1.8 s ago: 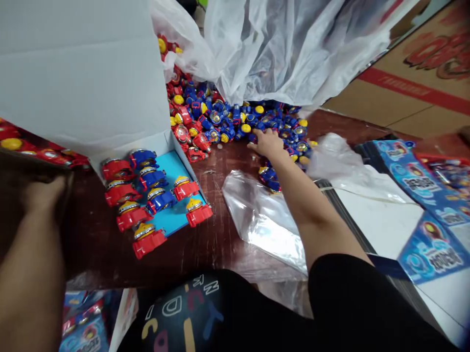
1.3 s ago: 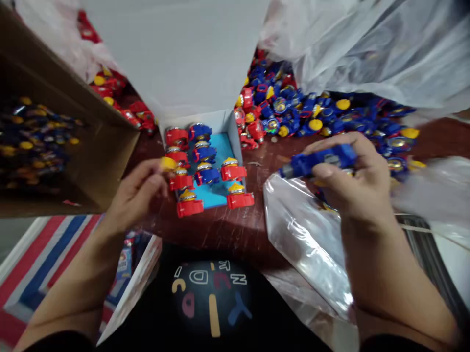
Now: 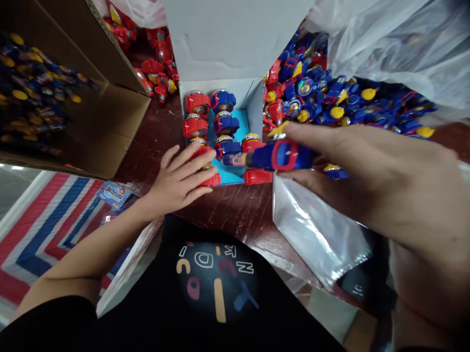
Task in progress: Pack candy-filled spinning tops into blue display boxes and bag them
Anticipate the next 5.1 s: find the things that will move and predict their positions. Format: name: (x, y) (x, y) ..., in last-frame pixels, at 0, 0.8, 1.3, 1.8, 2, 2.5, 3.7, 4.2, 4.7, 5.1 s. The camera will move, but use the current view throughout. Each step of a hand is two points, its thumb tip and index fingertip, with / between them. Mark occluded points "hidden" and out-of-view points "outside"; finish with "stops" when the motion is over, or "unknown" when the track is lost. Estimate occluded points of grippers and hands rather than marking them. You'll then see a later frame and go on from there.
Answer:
blue spinning top: (281, 155) (227, 175) (232, 174) stops
blue spinning top: hidden hidden hidden (332, 130) (287, 144) (283, 126) (246, 103) (249, 100) stops
blue spinning top: hidden hidden hidden hidden hidden hidden hidden hidden (382, 144) (345, 142)
candy tube with yellow cap: hidden hidden hidden (213, 111) (243, 140) (243, 117) hidden hidden hidden hidden
candy tube with yellow cap: hidden hidden hidden hidden hidden hidden hidden hidden (222, 98) (249, 159)
left hand: (211, 188)/(219, 164) (138, 115)/(142, 101) unknown
right hand: (276, 180)/(269, 138) (230, 183)/(226, 161) (356, 149)/(370, 138) (338, 127)/(329, 109) (326, 125)/(296, 133) (303, 86)/(276, 98) (255, 105)/(240, 101) (367, 152)/(382, 150) (366, 158)/(371, 136) (307, 150)/(346, 130)

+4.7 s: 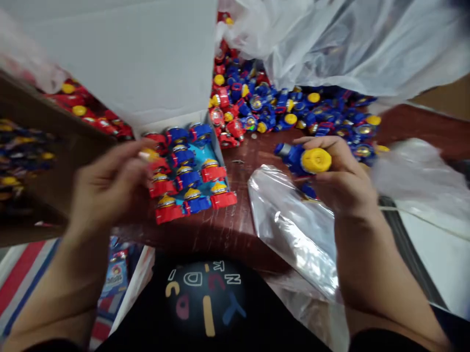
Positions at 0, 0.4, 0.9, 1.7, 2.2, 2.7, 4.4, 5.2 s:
blue display box: (187, 171) (187, 171) (187, 171) (187, 171) (187, 171) (186, 183) (185, 187) (185, 187)
blue spinning top: (306, 159) (236, 186) (210, 175) (230, 135) (201, 153) hidden hidden hidden
candy tube with yellow cap: (147, 156) (188, 199) (180, 187) (205, 148) hidden hidden hidden hidden
clear plastic bag: (294, 230) (294, 230) (294, 230) (294, 230) (294, 230) (294, 230) (276, 217) outside
left hand: (161, 173)/(170, 154) (202, 209)/(206, 188) (188, 194)/(195, 172) (180, 178)/(185, 159) (171, 172)/(180, 163) (126, 180)/(127, 178) unknown
right hand: (298, 174)/(298, 153) (215, 193)/(233, 177) (200, 193)/(205, 160) (231, 154)/(227, 116) (209, 158)/(199, 156) (238, 176)/(244, 184) (286, 168)/(287, 168) unknown

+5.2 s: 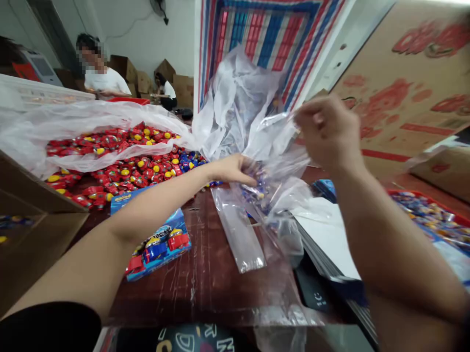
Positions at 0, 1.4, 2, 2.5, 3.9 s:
blue display box: (153, 237) (153, 237) (153, 237) (153, 237) (188, 293)
blue spinning top: (156, 250) (156, 250) (156, 250) (156, 250) (190, 340)
clear plastic bag: (279, 166) (131, 217) hidden outside outside
left hand: (254, 185)/(254, 179) (174, 134)/(136, 107) unknown
right hand: (297, 119)/(292, 119) (139, 114)/(172, 120) (75, 237)/(102, 206) (191, 240)/(185, 240) outside

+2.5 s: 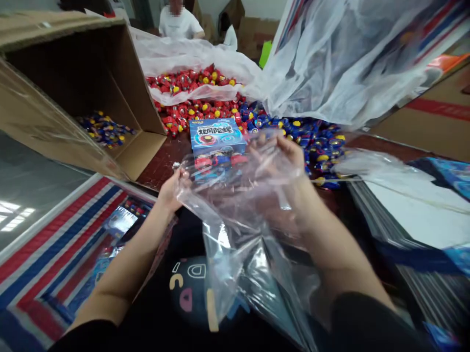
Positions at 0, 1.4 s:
blue display box: (218, 149) (241, 190)
blue spinning top: (221, 159) (236, 219)
clear plastic bag: (242, 215) (242, 263)
left hand: (184, 164)/(184, 171) (193, 230)/(195, 227)
right hand: (270, 132)/(256, 143) (263, 255)/(261, 254)

